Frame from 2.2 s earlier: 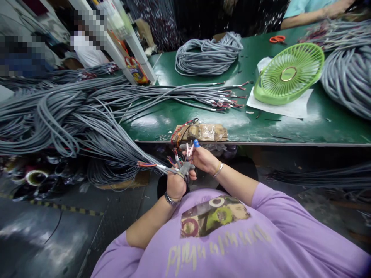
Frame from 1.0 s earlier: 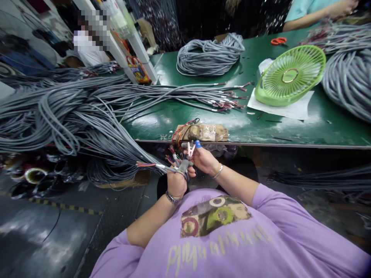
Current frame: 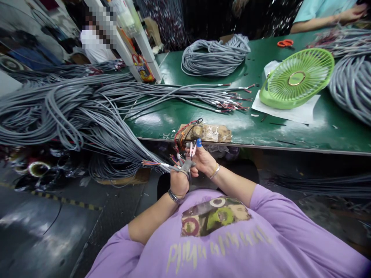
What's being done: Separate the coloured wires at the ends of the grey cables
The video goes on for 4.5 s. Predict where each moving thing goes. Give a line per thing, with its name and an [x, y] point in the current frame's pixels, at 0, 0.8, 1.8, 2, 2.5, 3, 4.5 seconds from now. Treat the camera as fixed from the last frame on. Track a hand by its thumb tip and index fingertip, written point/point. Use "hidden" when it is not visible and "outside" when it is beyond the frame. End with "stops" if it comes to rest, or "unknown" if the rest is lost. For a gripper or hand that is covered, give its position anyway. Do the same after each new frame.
bundle of grey cables: [123, 142] [126, 142] [114, 152] [110, 147] [125, 147] stops
left hand: [191, 160]/[193, 164] [183, 164]/[188, 163] [194, 182]/[199, 190] [170, 174]/[181, 169] [190, 176]/[191, 179] [196, 175]/[193, 181] [193, 172]/[194, 180]
right hand: [198, 137]/[187, 149] [209, 143]/[201, 152] [203, 172]/[202, 171] [204, 168]/[203, 165] [190, 178]/[195, 176] [190, 170]/[194, 171] [188, 168]/[192, 168]

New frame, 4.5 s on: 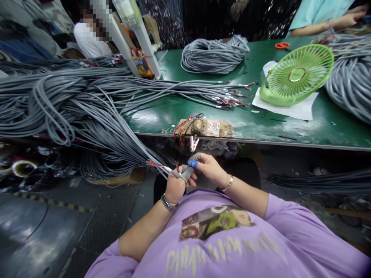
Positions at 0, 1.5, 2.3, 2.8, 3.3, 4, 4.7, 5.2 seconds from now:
left hand: [193, 167]/[194, 176] [191, 166]/[190, 172] [187, 164]/[188, 170] [192, 158]/[192, 165] stops
right hand: [189, 163]/[192, 163] [189, 162]/[192, 163] [204, 146]/[198, 155] [199, 136]/[191, 145] [198, 132]/[190, 141] [200, 138]/[193, 147] [198, 133]/[190, 142] [197, 134]/[190, 143]

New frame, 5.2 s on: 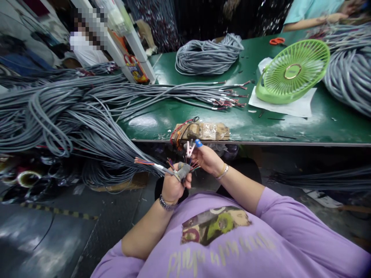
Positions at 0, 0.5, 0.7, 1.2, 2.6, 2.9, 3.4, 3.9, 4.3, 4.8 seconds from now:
left hand: [189, 165]/[188, 172] [191, 163]/[189, 171] [190, 163]/[189, 171] [189, 165]/[188, 172] [186, 161]/[186, 167] [188, 162]/[187, 169] [186, 167]/[187, 174] [194, 173]/[193, 180] [195, 172]/[193, 179] [191, 169]/[191, 176]
right hand: [194, 139]/[187, 148] [193, 136]/[187, 146] [195, 136]/[187, 147] [194, 140]/[187, 146] [194, 138]/[186, 148] [193, 136]/[188, 147] [196, 143]/[190, 153] [192, 168]/[196, 168] [191, 164]/[195, 166] [189, 166]/[192, 165]

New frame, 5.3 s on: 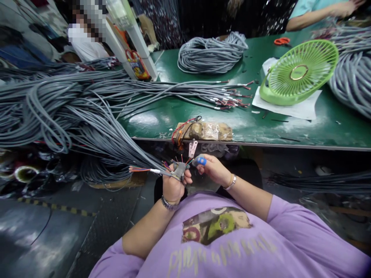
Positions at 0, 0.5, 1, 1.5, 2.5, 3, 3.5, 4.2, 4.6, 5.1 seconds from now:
left hand: [184, 163]/[186, 168] [192, 163]/[192, 169] [190, 168]/[191, 176] [197, 174]/[194, 180] [187, 160]/[187, 164] [189, 163]/[188, 167] [186, 161]/[186, 166] [188, 166]/[189, 172] [195, 172]/[194, 180] [192, 169]/[191, 175]
right hand: [197, 158]/[196, 163] [196, 136]/[187, 147] [199, 146]/[193, 159] [190, 170]/[194, 169] [196, 140]/[188, 150] [197, 137]/[187, 148] [195, 141]/[187, 149] [194, 143]/[190, 159] [188, 165]/[192, 166] [190, 166]/[193, 167]

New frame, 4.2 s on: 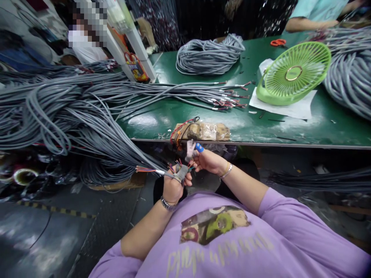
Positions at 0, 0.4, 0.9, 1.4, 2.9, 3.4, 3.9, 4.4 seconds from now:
left hand: [187, 166]/[188, 172] [194, 172]/[193, 180] [190, 170]/[190, 175] [183, 165]/[184, 170] [187, 165]/[187, 169] [188, 164]/[189, 168] [187, 165]/[187, 169] [197, 174]/[194, 177]
right hand: [192, 143]/[189, 160] [186, 165]/[191, 166] [188, 166]/[192, 167] [191, 160]/[193, 162] [194, 140]/[187, 150] [196, 137]/[186, 149] [198, 137]/[187, 149] [188, 169]/[190, 169]

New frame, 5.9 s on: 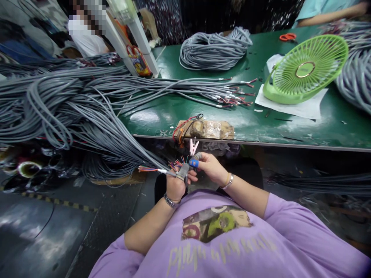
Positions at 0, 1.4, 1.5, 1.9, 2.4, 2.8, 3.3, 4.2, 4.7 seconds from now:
right hand: [190, 162]/[194, 163] [197, 135]/[190, 145] [198, 136]/[189, 145] [195, 138]/[187, 145] [197, 135]/[188, 145] [200, 134]/[188, 144] [197, 137]/[189, 145] [199, 134]/[189, 145] [195, 137]/[189, 143]

